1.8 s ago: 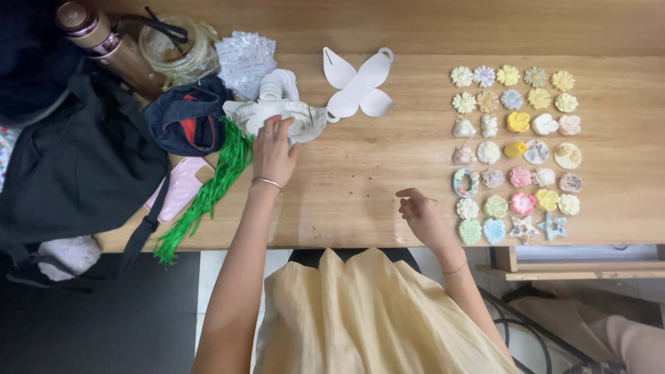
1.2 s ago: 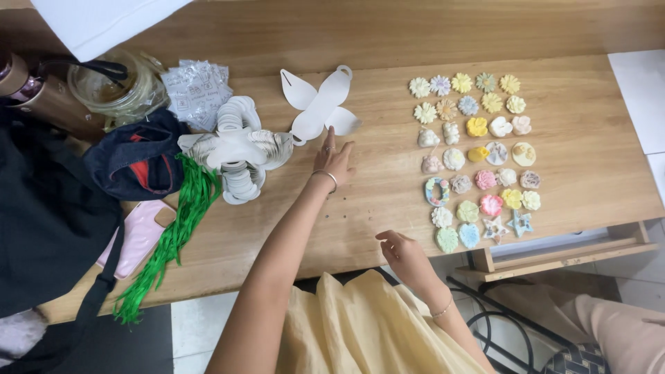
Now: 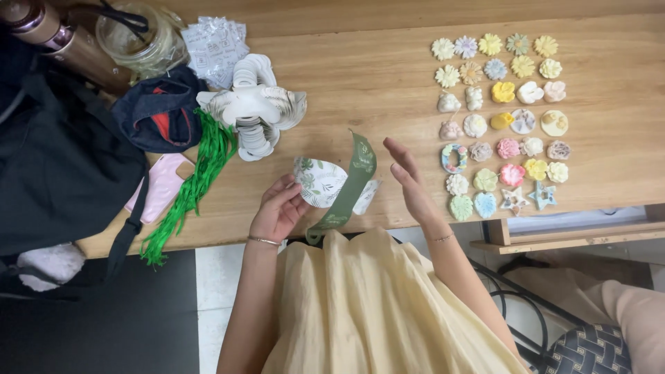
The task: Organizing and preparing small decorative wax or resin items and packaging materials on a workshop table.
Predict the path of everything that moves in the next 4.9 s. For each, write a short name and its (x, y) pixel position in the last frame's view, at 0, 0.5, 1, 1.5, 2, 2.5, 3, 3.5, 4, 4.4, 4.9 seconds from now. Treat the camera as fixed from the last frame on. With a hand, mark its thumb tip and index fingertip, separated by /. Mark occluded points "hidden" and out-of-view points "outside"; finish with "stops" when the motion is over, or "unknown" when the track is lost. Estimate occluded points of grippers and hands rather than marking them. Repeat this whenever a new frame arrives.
petal-shaped paper box blank: (348, 189) (348, 187) (326, 175) (311, 176) (305, 192) stops
left hand: (294, 189)/(291, 178) (297, 186)/(287, 164) (318, 193)/(319, 178) (304, 193)/(297, 179) (270, 185)/(222, 157) outside outside outside outside outside outside
right hand: (393, 166)/(388, 142) (373, 173)/(371, 163) (338, 218)/(331, 209) (328, 214)/(326, 196) (313, 155)/(319, 153) outside outside outside outside outside unknown

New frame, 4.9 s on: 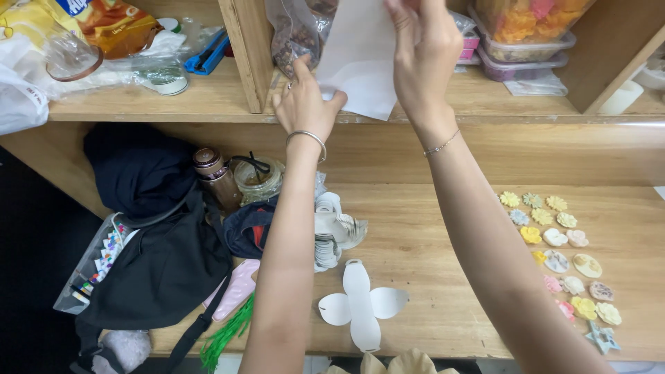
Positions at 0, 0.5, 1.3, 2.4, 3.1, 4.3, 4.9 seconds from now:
white paper towel sheet: (362, 52) (381, 172) (397, 279) (405, 236) hidden hidden hidden
left hand: (340, 95)/(306, 58) (343, 106)/(311, 88) (393, 285)/(384, 283) (381, 230)/(383, 239) (358, 236)/(354, 234) (356, 240)/(363, 232) (349, 237)/(342, 232)

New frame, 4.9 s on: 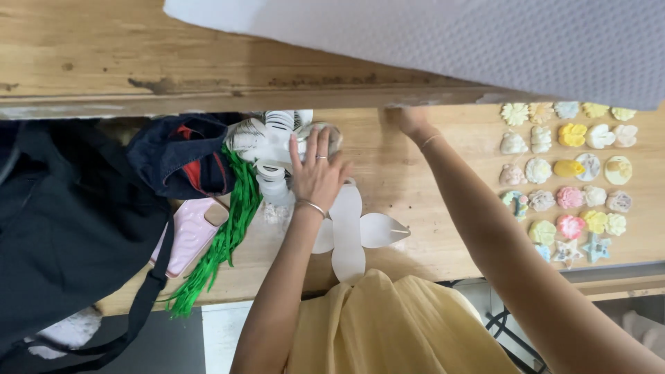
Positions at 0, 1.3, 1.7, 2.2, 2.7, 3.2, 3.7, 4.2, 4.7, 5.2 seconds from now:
petal-shaped paper box blank: (347, 233) (210, 280) (215, 282) (177, 291) (214, 283) (208, 276) (235, 301) (226, 265) (210, 271) (269, 251)
white paper towel sheet: hidden (321, 234) (445, 194) (332, 250) (389, 235) (396, 212) (479, 246) (461, 249) (292, 305) (454, 199)
left hand: (347, 167)/(337, 159) (161, 314)/(154, 322) (162, 317)/(154, 324) (124, 339)/(109, 343) (164, 323)/(154, 327) (166, 312)/(150, 310) (205, 346)/(191, 343) (174, 301)/(164, 294) (164, 310)/(158, 298) (220, 268)/(212, 257)
right hand: (390, 103)/(392, 105) (335, 240)/(319, 232) (431, 216)/(435, 190) (356, 267)/(334, 245) (398, 269)/(383, 241) (409, 241)/(404, 214) (473, 272)/(472, 245) (451, 268)/(453, 243) (321, 302)/(306, 298) (439, 224)/(442, 196)

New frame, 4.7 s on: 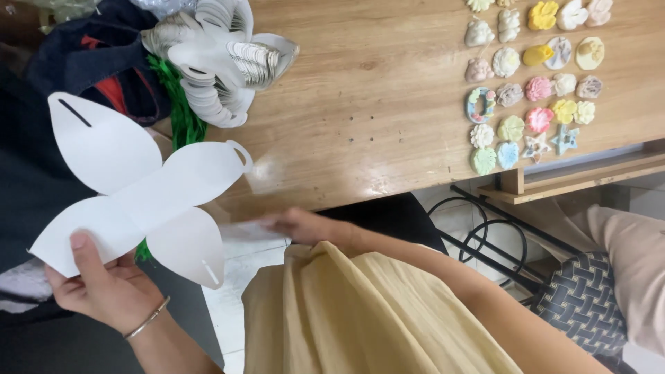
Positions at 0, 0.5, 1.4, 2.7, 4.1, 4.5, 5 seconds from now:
petal-shaped paper box blank: (146, 205) (216, 181) (337, 119) (320, 209) (367, 181) (352, 204) (343, 211)
white paper towel sheet: (247, 230) (412, 104) (362, 74) outside outside outside outside
left hand: (80, 239)/(76, 231) (147, 195)/(140, 186) (275, 136)/(267, 139) (287, 261)/(276, 255) (334, 205)/(322, 210) (318, 228)/(304, 238) (311, 242)/(300, 245)
right hand: (276, 222)/(262, 221) (399, 134)/(399, 101) (355, 116)/(359, 83) outside outside outside outside

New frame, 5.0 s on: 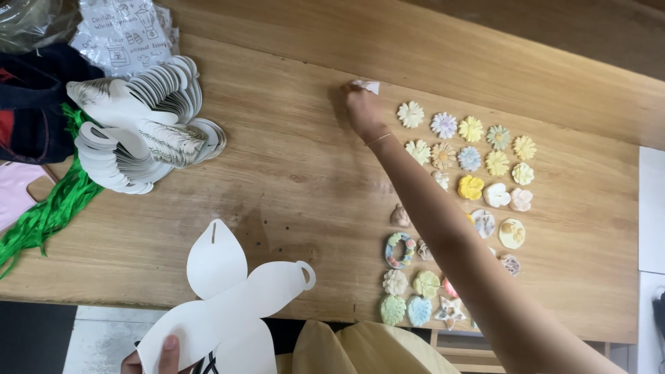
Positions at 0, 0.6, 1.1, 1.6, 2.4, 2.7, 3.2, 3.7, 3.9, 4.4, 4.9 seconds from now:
petal-shaped paper box blank: (233, 310) (202, 323) (138, 359) (163, 350) (192, 356) (141, 311) (89, 159) (168, 152) (157, 126) (38, 90) (114, 115)
white paper towel sheet: (365, 87) (353, 89) (325, 104) (296, 121) (239, 53) (246, 149) (244, 239) (269, 226) (265, 196) (172, 158) (225, 148)
left hand: (174, 336)/(165, 335) (148, 357)/(140, 358) outside outside outside/(137, 372) (112, 333)/(119, 321) (104, 186)/(88, 173) (169, 158)/(149, 149) (132, 129)/(129, 122) (121, 129)/(101, 132) (127, 149)/(121, 162)
right hand: (354, 100)/(347, 89) (352, 109)/(347, 103) (245, 240)/(232, 218) (294, 150)/(286, 128) (250, 65)/(232, 52) (248, 171)/(238, 147) (261, 211)/(250, 219) (244, 182)/(252, 146) (245, 137)/(249, 144) (146, 116)/(130, 89) (183, 122)/(204, 114)

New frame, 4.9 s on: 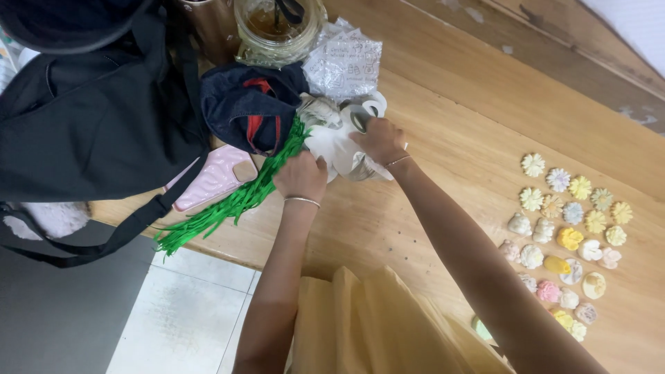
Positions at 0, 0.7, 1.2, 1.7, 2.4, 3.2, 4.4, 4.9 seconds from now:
petal-shaped paper box blank: (337, 138) (340, 134) (354, 133) (440, 138) (442, 143) stops
white paper towel sheet: (380, 168) (430, 202) (422, 247) (438, 248) (408, 224) (394, 202) (354, 101) (331, 152)
stack of paper box blanks: (339, 139) (344, 138) (361, 137) (440, 136) stops
pile of printed plastic packets: (343, 61) (343, 61) (343, 61) (343, 61) (347, 88) (353, 71) (324, 116) (324, 116)
navy and red fabric pouch: (251, 107) (251, 107) (251, 107) (251, 107) (251, 107) (251, 107) (258, 105) (266, 104)
left hand: (325, 162)/(313, 170) (334, 150)/(292, 151) (333, 152)/(301, 138) (423, 157)/(390, 137) (357, 148)/(325, 109) (342, 72)/(345, 44) (269, 163)/(279, 136) (277, 148)/(274, 129)
right hand: (353, 141)/(366, 135) (433, 156)/(425, 169) (427, 213)/(424, 214) (446, 243)/(442, 225) (414, 222)/(417, 213) (403, 206)/(400, 198) (359, 94)/(356, 93) (323, 179)/(321, 154)

